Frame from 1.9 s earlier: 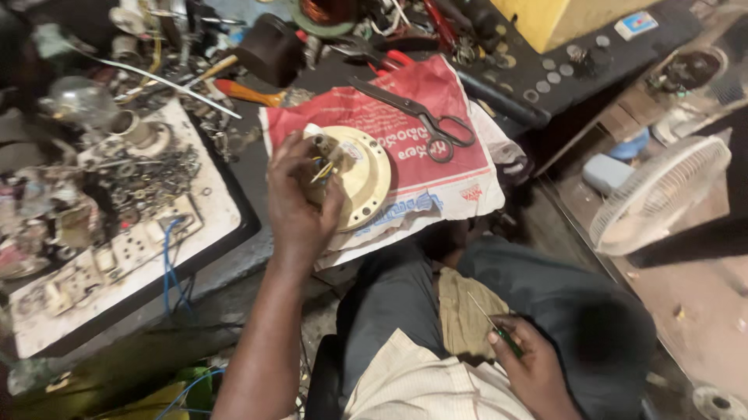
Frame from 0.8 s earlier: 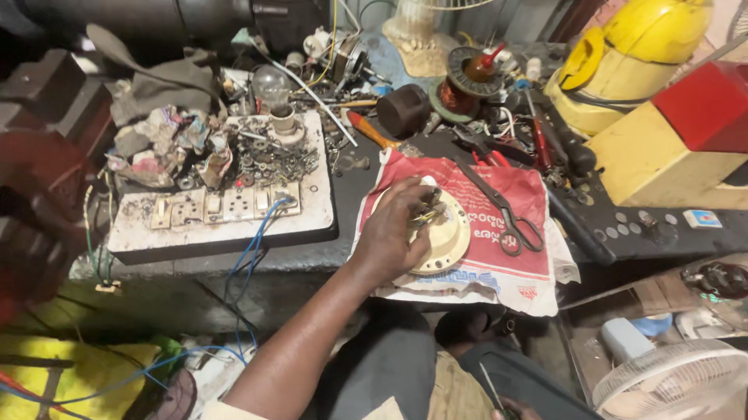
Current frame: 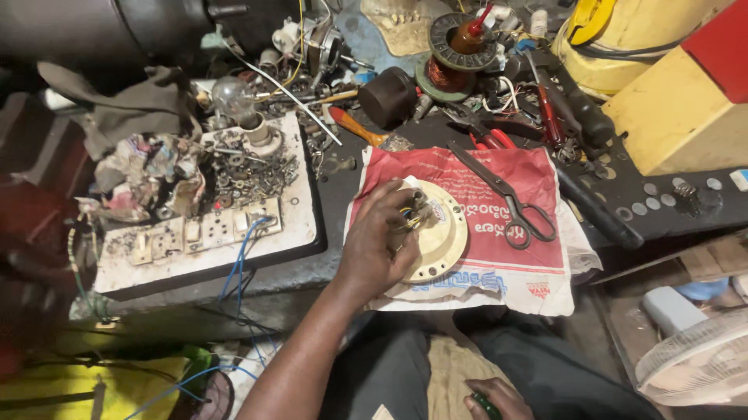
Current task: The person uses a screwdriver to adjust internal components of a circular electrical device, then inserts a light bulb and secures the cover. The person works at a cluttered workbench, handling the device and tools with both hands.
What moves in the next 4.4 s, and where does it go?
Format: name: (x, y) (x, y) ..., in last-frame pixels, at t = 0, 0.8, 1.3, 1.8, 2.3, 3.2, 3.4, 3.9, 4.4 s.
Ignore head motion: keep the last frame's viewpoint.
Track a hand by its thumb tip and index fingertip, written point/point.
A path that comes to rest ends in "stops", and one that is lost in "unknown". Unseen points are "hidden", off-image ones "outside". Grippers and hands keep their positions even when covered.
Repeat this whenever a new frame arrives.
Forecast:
green-handled screwdriver: (482, 401) (503, 378) (504, 379) (503, 380) (503, 381) (484, 279) (480, 269) (475, 267) (471, 259)
round cream fan motor with wires: (421, 231) (439, 231) (440, 232) (437, 235) (438, 233) (439, 236) (440, 235) (437, 233) (434, 233)
left hand: (413, 234)/(403, 214) (425, 238)/(427, 224) (430, 239)/(429, 228) (427, 236)/(423, 225) (425, 236)/(424, 224) (443, 233)/(443, 191) stops
right hand: (468, 396)/(472, 383) (494, 373)/(501, 363) (503, 370)/(509, 359) (491, 369)/(499, 358) (501, 370)/(509, 361) (483, 297)/(491, 284) (479, 288)/(487, 274) (477, 290)/(474, 273) (479, 291)/(474, 262)

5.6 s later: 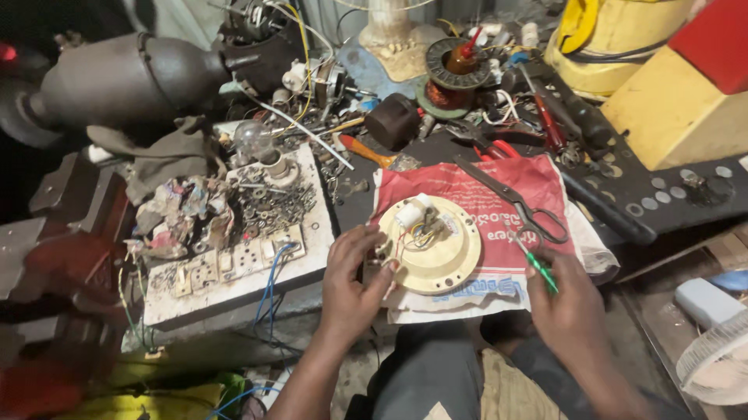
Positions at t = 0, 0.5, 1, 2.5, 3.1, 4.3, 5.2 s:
green-handled screwdriver: (532, 259) (492, 214) hidden (490, 218) stops
round cream fan motor with wires: (429, 244) (431, 247) (433, 246) (432, 241) (423, 240) (417, 241) (412, 244)
left hand: (392, 265)/(382, 236) (406, 243)/(405, 231) (412, 234)/(401, 232) (441, 260)/(442, 247) (440, 265)/(438, 251) (439, 265)/(435, 253) (439, 268)/(434, 257)
right hand: (531, 270)/(538, 256) (497, 227)/(495, 212) (486, 239)/(493, 218) (462, 271)/(480, 249) (466, 269)/(476, 252) (479, 270)/(471, 254) (469, 269)/(468, 257)

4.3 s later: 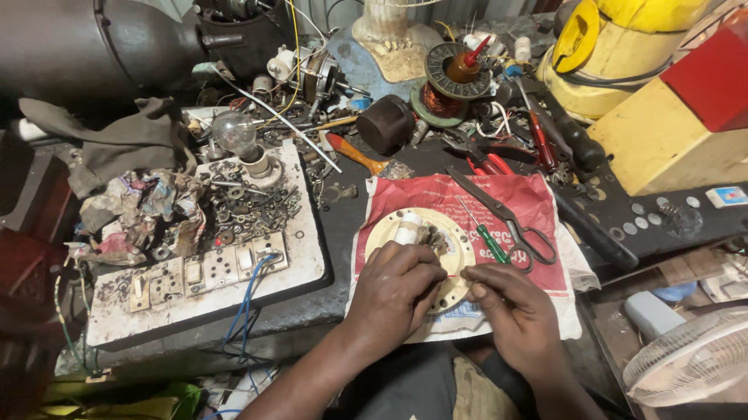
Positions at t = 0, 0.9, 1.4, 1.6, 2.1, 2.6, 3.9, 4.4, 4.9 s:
green-handled screwdriver: (484, 231) (484, 231) (484, 231) (484, 231) (484, 231) (484, 231) (475, 240) stops
left hand: (441, 287)/(440, 275) (441, 290)/(437, 279) (439, 290)/(436, 280) (440, 290)/(437, 276) (439, 295)/(437, 280) (431, 286)/(426, 277) (426, 271)/(415, 264) (422, 262)/(413, 259) (425, 259)/(416, 254)
right hand: (477, 291)/(470, 273) (463, 287)/(463, 274) (463, 285)/(460, 273) (463, 285)/(461, 275) (458, 291)/(457, 280) (476, 295)/(475, 277) (478, 258)/(484, 244) stops

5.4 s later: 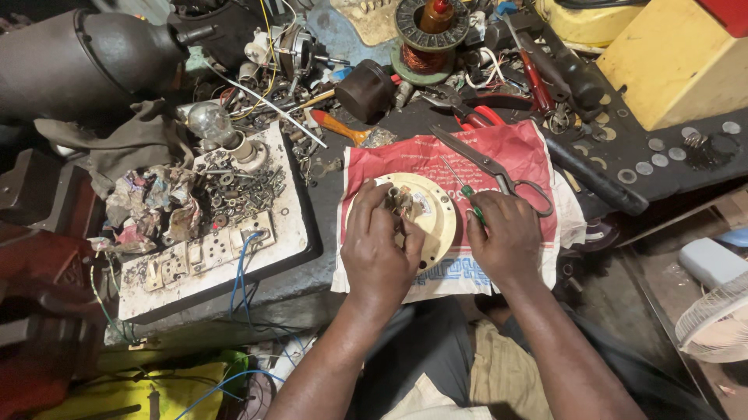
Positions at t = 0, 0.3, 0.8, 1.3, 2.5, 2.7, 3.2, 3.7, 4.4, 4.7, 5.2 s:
green-handled screwdriver: (470, 195) (466, 197) (464, 203) (478, 272) (459, 254) (455, 259) (452, 265) (460, 254) stops
left hand: (406, 221)/(393, 214) (407, 219)/(392, 212) (400, 222)/(390, 220) (399, 225)/(390, 225) (395, 225)/(386, 228) stops
right hand: (471, 215)/(474, 198) (469, 216)/(471, 199) (469, 222)/(470, 202) (484, 286)/(495, 272) (468, 259)/(473, 250) (465, 270)/(470, 258) (451, 280)/(456, 272) (452, 272)/(488, 242) (471, 273)/(499, 247) (484, 269)/(502, 254) (482, 270)/(499, 253)

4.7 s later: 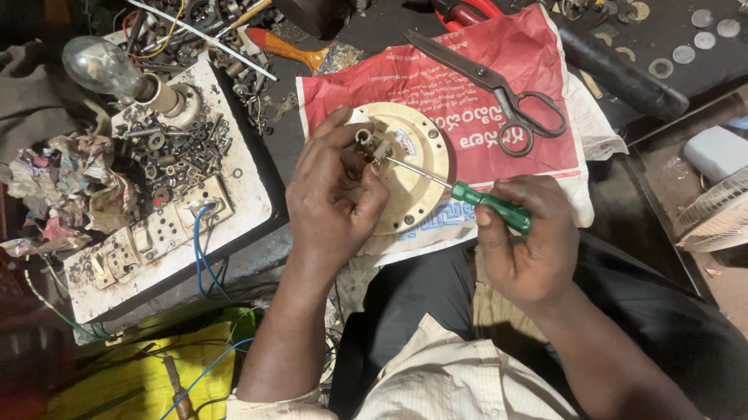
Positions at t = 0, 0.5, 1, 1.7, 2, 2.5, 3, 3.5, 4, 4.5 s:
right hand: (485, 205)/(510, 186) (482, 204)/(505, 184) (474, 207)/(510, 177) (476, 207)/(499, 189) (479, 202)/(499, 180) (464, 209)/(492, 190) (456, 211)/(471, 193) (454, 203)/(466, 188) (456, 211)/(466, 194) (445, 199)/(458, 182)

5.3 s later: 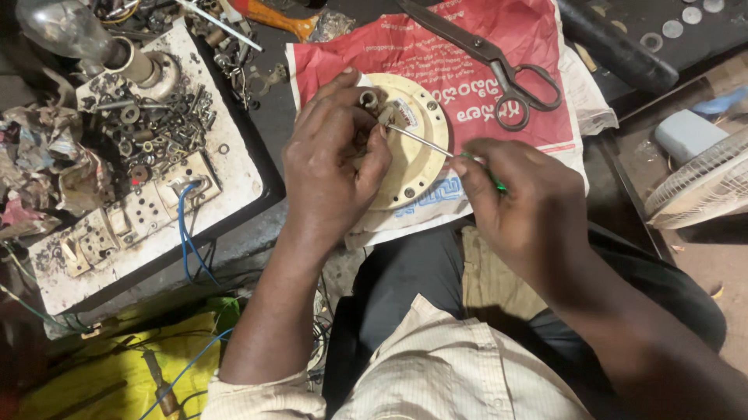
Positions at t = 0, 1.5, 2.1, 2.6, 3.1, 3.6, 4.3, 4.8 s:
green-handled screwdriver: (460, 160) (452, 158) (456, 166) (443, 155) (457, 165) (456, 165) (454, 163) (460, 158)
left hand: (378, 131)/(368, 128) (388, 134)/(353, 99) (389, 133)/(361, 94) (385, 132)/(353, 88) stops
right hand: (456, 164)/(469, 149) (465, 186)/(449, 157) (462, 163)/(448, 155) (465, 190)/(444, 155) (443, 184)/(456, 158) (456, 152)/(458, 125) (442, 180)/(479, 142) (459, 160)/(476, 135)

